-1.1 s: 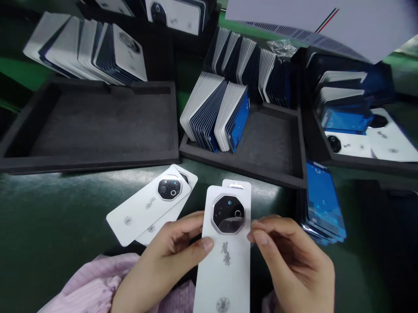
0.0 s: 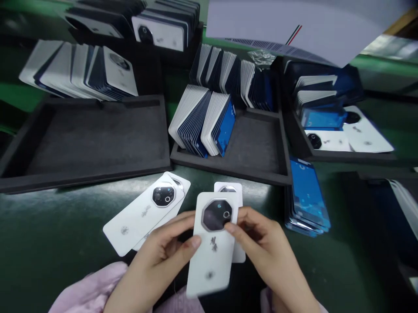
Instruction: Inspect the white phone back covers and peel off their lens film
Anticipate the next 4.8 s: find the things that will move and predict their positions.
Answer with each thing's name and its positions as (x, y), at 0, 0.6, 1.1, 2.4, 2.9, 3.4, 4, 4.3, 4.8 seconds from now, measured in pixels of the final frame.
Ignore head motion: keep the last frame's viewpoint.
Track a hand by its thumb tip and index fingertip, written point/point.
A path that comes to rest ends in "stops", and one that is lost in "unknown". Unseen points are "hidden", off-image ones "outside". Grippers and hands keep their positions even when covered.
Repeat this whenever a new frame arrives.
white phone back cover: (213, 244) (231, 224) (234, 208) stops
white phone back cover: (144, 213) (151, 209) (159, 236) (206, 252) (208, 254) (208, 258) (220, 261) (223, 263) (226, 263)
clear lens film: (217, 215) (227, 192) stops
clear lens film: (164, 196) (162, 191) (173, 202) (252, 227) hidden hidden (167, 274) (171, 275) (175, 276)
left hand: (206, 229)/(214, 213) (156, 207)/(142, 189) (169, 218)/(160, 210) (209, 228)/(217, 223) (211, 236)/(219, 221) (210, 243)/(225, 245) (218, 243)/(225, 233) (218, 245)/(228, 239) (220, 251)/(230, 246)
right hand: (230, 219)/(229, 227) (241, 198)/(245, 198) (213, 231)/(211, 210) (248, 248)/(241, 263) (238, 241)/(232, 225) (229, 245)/(220, 255) (232, 240)/(220, 242) (250, 238)/(224, 247) (243, 245)/(225, 239)

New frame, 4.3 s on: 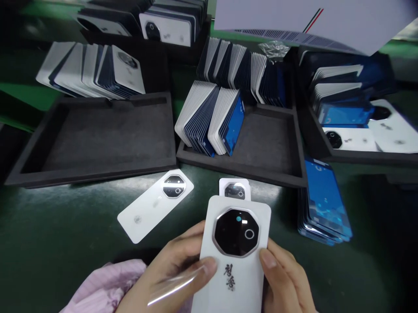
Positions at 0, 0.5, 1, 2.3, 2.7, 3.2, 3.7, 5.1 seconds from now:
white phone back cover: (231, 274) (233, 274) (232, 276) (243, 285) (244, 286) (247, 286) (245, 286) (236, 271)
clear lens film: (174, 286) (177, 286) (179, 283) (187, 294) (186, 295) (193, 294) (188, 293) hidden
left hand: (225, 253)/(237, 247) (228, 260)/(238, 255) (238, 260)/(252, 275) (241, 283)/(270, 284) (243, 285)/(267, 290) (250, 285)/(274, 293) (245, 283)/(267, 300) (232, 271)/(249, 291)
right hand: (261, 247)/(231, 253) (253, 254)/(233, 246) (250, 253)/(244, 237) (271, 238)/(264, 234) (274, 241)/(267, 242) (273, 239)/(267, 237) (274, 237)/(268, 242) (233, 240)/(252, 226)

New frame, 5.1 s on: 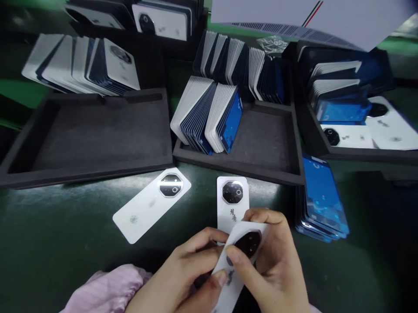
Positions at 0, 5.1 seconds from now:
white phone back cover: (234, 271) (224, 256)
left hand: (229, 271)/(247, 290) (213, 248)/(238, 258)
right hand: (231, 239)/(250, 225) (286, 223)/(263, 223)

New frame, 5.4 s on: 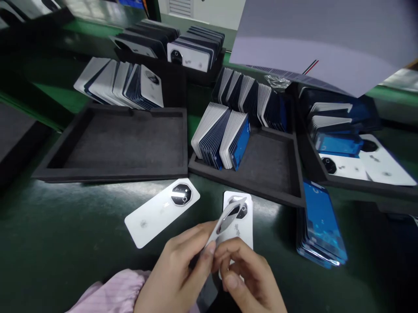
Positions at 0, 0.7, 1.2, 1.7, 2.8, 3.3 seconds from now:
white phone back cover: (221, 237) (227, 264) (230, 266) (232, 266) (243, 242) (245, 237)
clear lens film: (212, 261) (258, 255) (239, 229) (239, 232) (236, 214) (236, 215)
clear lens film: (182, 194) (182, 194) (182, 194) (182, 194) (178, 192) (186, 202)
left hand: (216, 243)/(234, 240) (228, 246)/(238, 246) (231, 251)/(243, 247) (234, 255)/(251, 258) (168, 212)/(162, 199) (165, 221)/(161, 200)
right hand: (218, 272)/(212, 267) (266, 242)/(265, 250) (254, 237)/(255, 248) (251, 234)/(255, 243) (253, 217)/(257, 213) (207, 251)/(203, 226)

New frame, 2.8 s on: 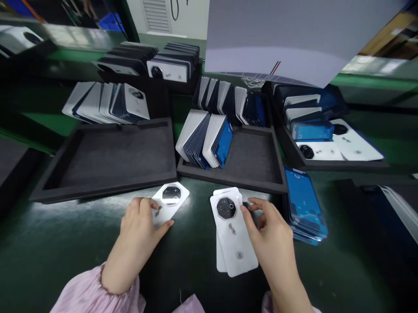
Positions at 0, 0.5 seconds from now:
white phone back cover: (159, 213) (165, 219)
clear lens film: (171, 196) (180, 204)
left hand: (165, 216)/(157, 205) (162, 225)/(156, 206)
right hand: (241, 207)/(245, 204) (201, 245)/(197, 223)

